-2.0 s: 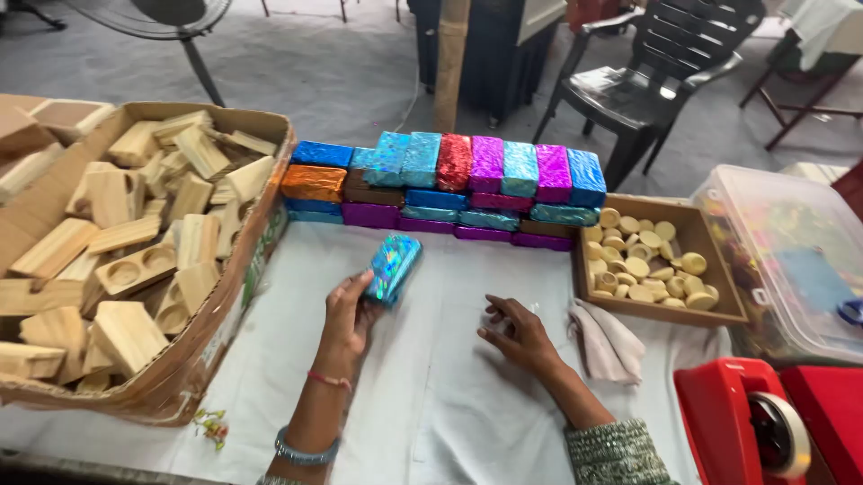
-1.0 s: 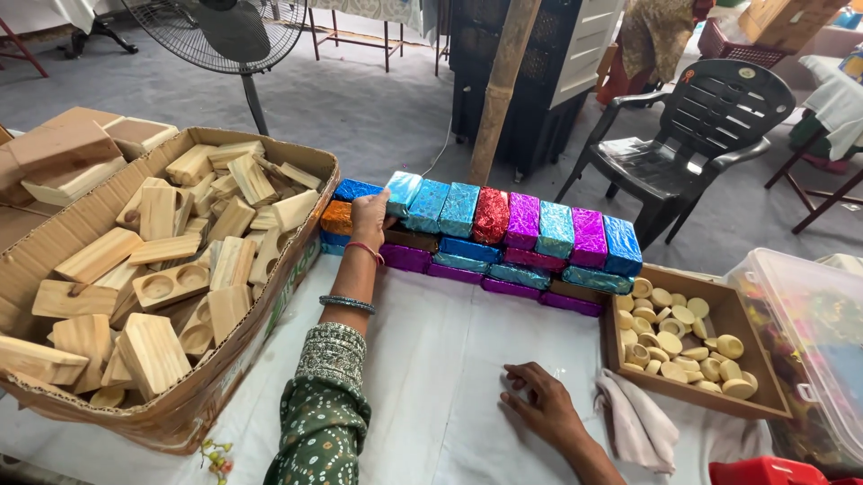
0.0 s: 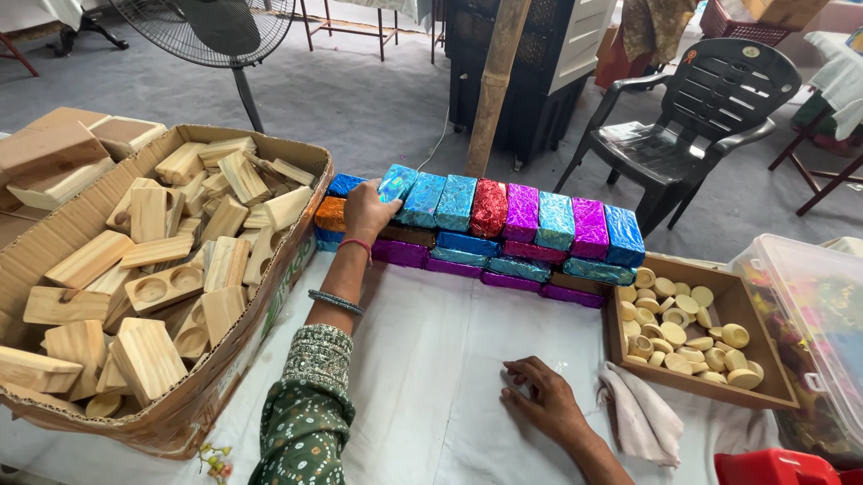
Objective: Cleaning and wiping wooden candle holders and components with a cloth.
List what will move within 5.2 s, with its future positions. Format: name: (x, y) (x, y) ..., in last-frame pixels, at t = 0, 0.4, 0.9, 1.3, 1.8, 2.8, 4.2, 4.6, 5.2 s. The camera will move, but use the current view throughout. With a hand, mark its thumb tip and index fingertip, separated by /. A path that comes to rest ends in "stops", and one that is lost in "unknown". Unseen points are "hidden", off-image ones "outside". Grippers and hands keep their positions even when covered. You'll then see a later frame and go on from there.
pale pink wiping cloth: (642, 415) (642, 415) (642, 415) (642, 415) (642, 415) (642, 415) (642, 415) (642, 415) (598, 374)
left hand: (402, 200)/(386, 185) (402, 198)/(384, 183) (405, 171)/(402, 158) (405, 184)/(410, 168) (433, 186)/(419, 165) unknown
right hand: (504, 392)/(503, 364) (505, 393)/(503, 367) (503, 392)/(503, 369) (500, 390)/(500, 369) (499, 391)/(501, 369) (513, 389)/(511, 365) (511, 393)/(510, 369) (521, 385)/(521, 374) (610, 395)/(614, 365)

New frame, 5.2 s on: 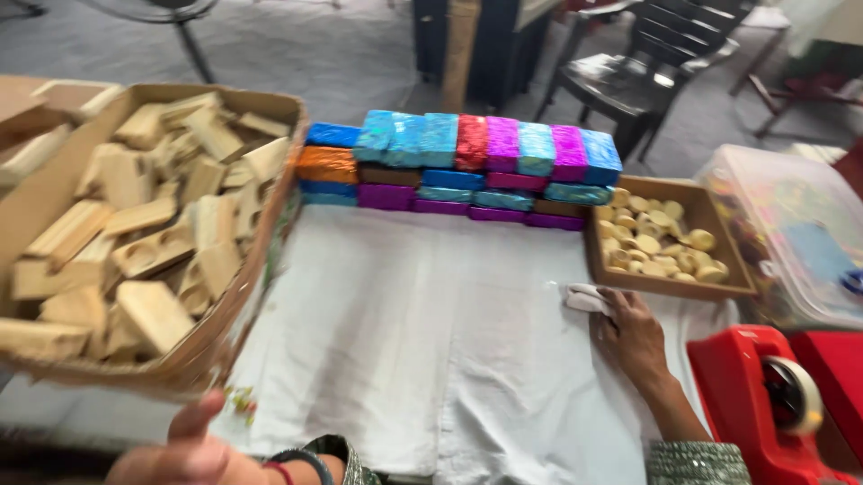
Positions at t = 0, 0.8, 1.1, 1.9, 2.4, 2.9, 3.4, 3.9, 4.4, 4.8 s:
pale pink wiping cloth: (588, 299) (518, 291) (524, 291) (519, 292) (520, 290) (518, 297) (526, 297) (523, 314) (528, 344) (507, 336)
wooden two-hole holder with swivel lid: (259, 179) (259, 179) (259, 179) (247, 161) (400, 218) (497, 287) (510, 287) (518, 290) (505, 284) (493, 279)
left hand: outside/(183, 468) (155, 327)/(138, 312) (195, 210)/(176, 204) (222, 152)/(222, 150) (367, 207)/(365, 206) (478, 272)/(476, 273) (501, 290)/(513, 280) (508, 295)/(514, 287) (499, 293)/(504, 279) (480, 281)/(494, 280)
right hand: (599, 316)/(602, 288) (523, 308)/(520, 286) (531, 308)/(527, 284) (525, 307)/(520, 284) (531, 298)/(527, 277) (531, 313)/(522, 292) (522, 326)/(518, 299) (518, 328)/(510, 305) (531, 328)/(511, 323) (508, 351)/(503, 327)

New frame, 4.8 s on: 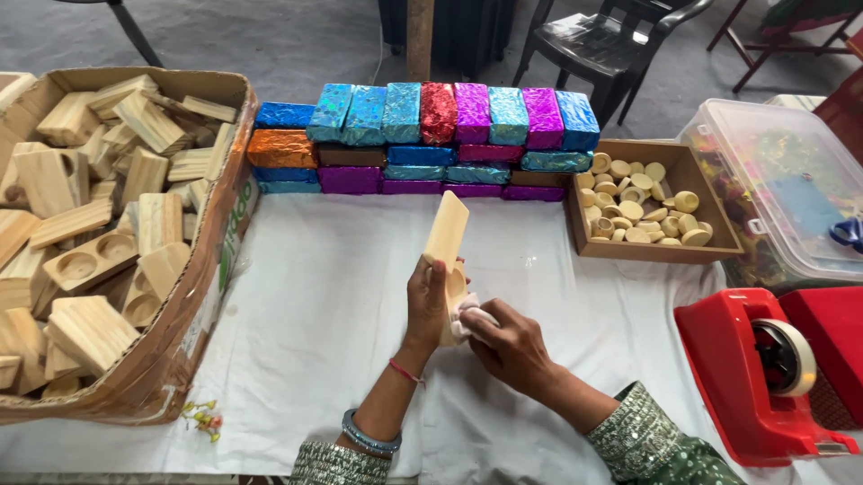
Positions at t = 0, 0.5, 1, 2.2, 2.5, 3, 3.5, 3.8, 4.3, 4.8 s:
pale pink wiping cloth: (471, 317) (496, 349) (475, 329) (494, 300) (531, 266) (533, 260) (518, 278) (523, 281) (488, 286) (496, 279)
wooden two-hole holder with swivel lid: (449, 260) (474, 272) (458, 282) (497, 328) (494, 321) (492, 318) (481, 338) (479, 313) (479, 342) (468, 323)
left hand: (434, 263)/(452, 260) (485, 304)/(467, 269) (449, 267)/(454, 275) (473, 301)/(497, 288) (483, 289)/(505, 286) (477, 286)/(502, 294) (502, 304)/(508, 291) (463, 280)/(479, 269) (450, 278)/(487, 282) (441, 271)/(472, 279)
right hand: (472, 334)/(464, 310) (476, 324)/(459, 321) (470, 346)/(465, 328) (492, 313)/(493, 287) (532, 269)/(529, 249) (535, 265)/(533, 243) (515, 289)/(515, 267) (523, 274)/(517, 259) (485, 323)/(473, 309) (495, 312)/(482, 307)

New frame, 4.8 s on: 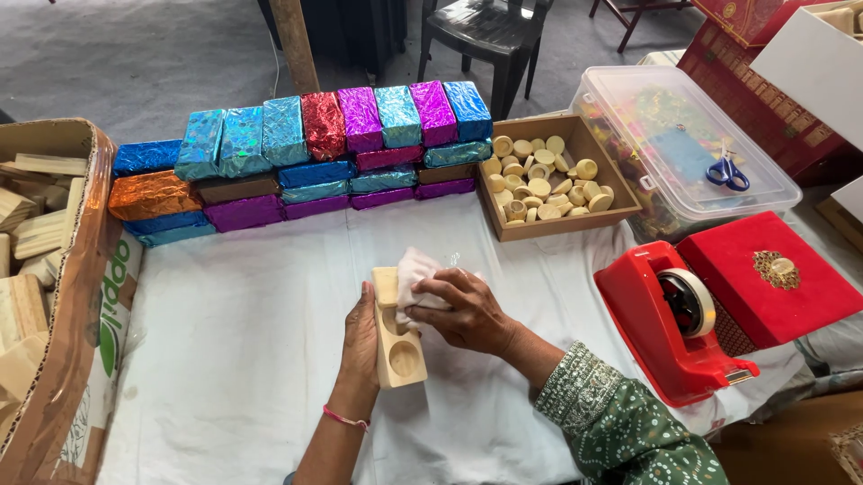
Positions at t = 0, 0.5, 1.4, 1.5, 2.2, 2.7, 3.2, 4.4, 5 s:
pale pink wiping cloth: (419, 280) (454, 261) (428, 257) (438, 270) (412, 298) (434, 355) (411, 318) (427, 372) (398, 353)
wooden two-hole holder with swivel lid: (398, 331) (386, 315) (393, 315) (377, 304) (394, 303) (393, 289) (394, 324) (374, 303) (375, 317)
left hand: (362, 283)/(397, 285) (349, 285)/(386, 284) (391, 296)/(405, 284) (358, 283)/(383, 273) (369, 289)/(386, 260) (389, 328)/(380, 269) (383, 289)/(398, 284) (386, 322)/(366, 280) (354, 276)/(372, 278)
right hand: (424, 314)/(410, 312) (462, 257)/(452, 241) (438, 288)/(418, 271) (449, 274)/(428, 254) (408, 322)/(395, 304) (417, 324)/(399, 318) (400, 337)/(390, 320) (406, 344)/(387, 338) (393, 355)/(381, 338)

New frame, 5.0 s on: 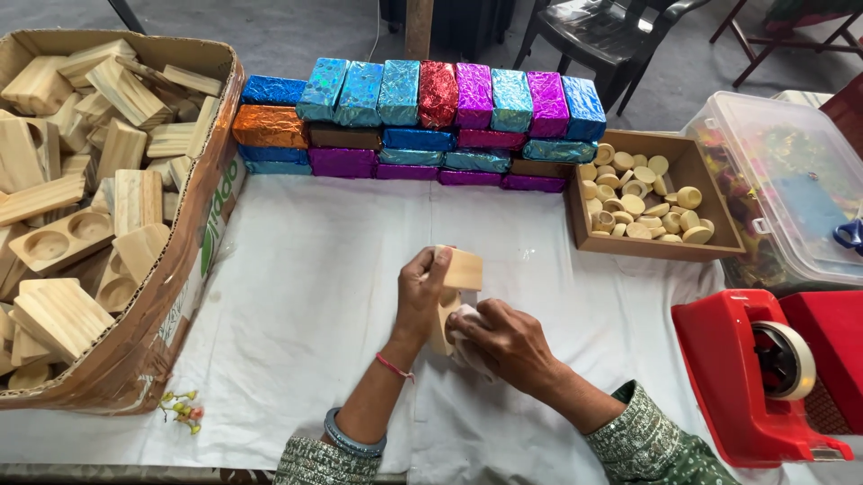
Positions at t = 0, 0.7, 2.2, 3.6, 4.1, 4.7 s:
pale pink wiping cloth: (468, 334) (488, 323) (546, 294) (534, 292) (539, 291) (518, 277)
wooden two-hole holder with swivel lid: (453, 294) (434, 261) (464, 299) (474, 299) (475, 282) (471, 291)
left hand: (444, 250)/(456, 256) (410, 246)/(412, 235) (436, 247)/(463, 255) (467, 268)/(491, 266) (504, 303)/(485, 262) (499, 302)/(484, 261)
right hand: (462, 335)/(455, 315) (497, 303)/(482, 293) (526, 292)/(521, 275) (543, 258)/(525, 237) (543, 260)/(536, 245) (513, 281)/(513, 262)

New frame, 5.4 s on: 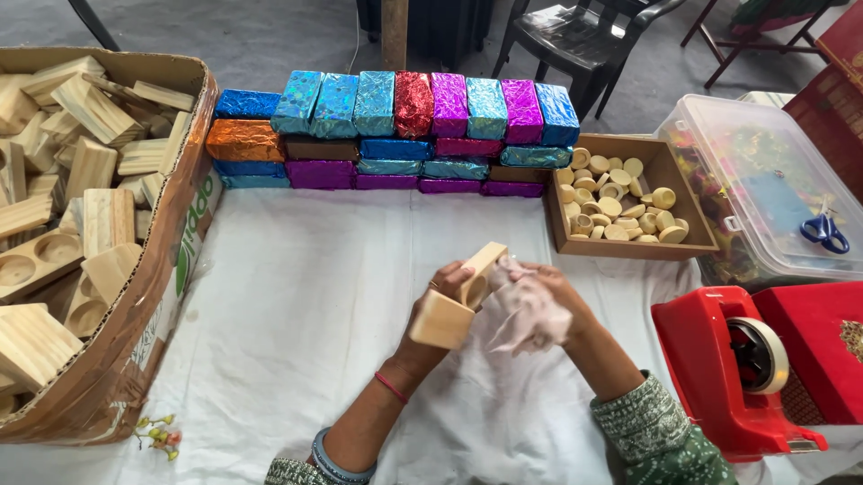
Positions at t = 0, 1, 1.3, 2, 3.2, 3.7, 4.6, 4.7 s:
pale pink wiping cloth: (526, 310) (477, 369) (499, 299) (491, 342) (515, 342) (482, 322) (510, 335) (505, 334)
wooden two-hole holder with swivel lid: (458, 296) (473, 266) (451, 268) (474, 270) (457, 267) (451, 268) (479, 298) (479, 296)
left hand: (478, 306)/(472, 268) (453, 284)/(457, 262) (422, 261)/(457, 270) (459, 294)/(457, 250) (434, 271)/(453, 254) (434, 266)/(452, 265) (468, 289)/(478, 272) (466, 285)/(474, 267)
right hand: (517, 277)/(506, 260) (459, 334)/(453, 315) (491, 297)/(492, 278) (487, 306)/(477, 288) (491, 309)/(477, 296) (481, 305)/(475, 278) (501, 289)/(484, 282) (500, 289)/(482, 277)

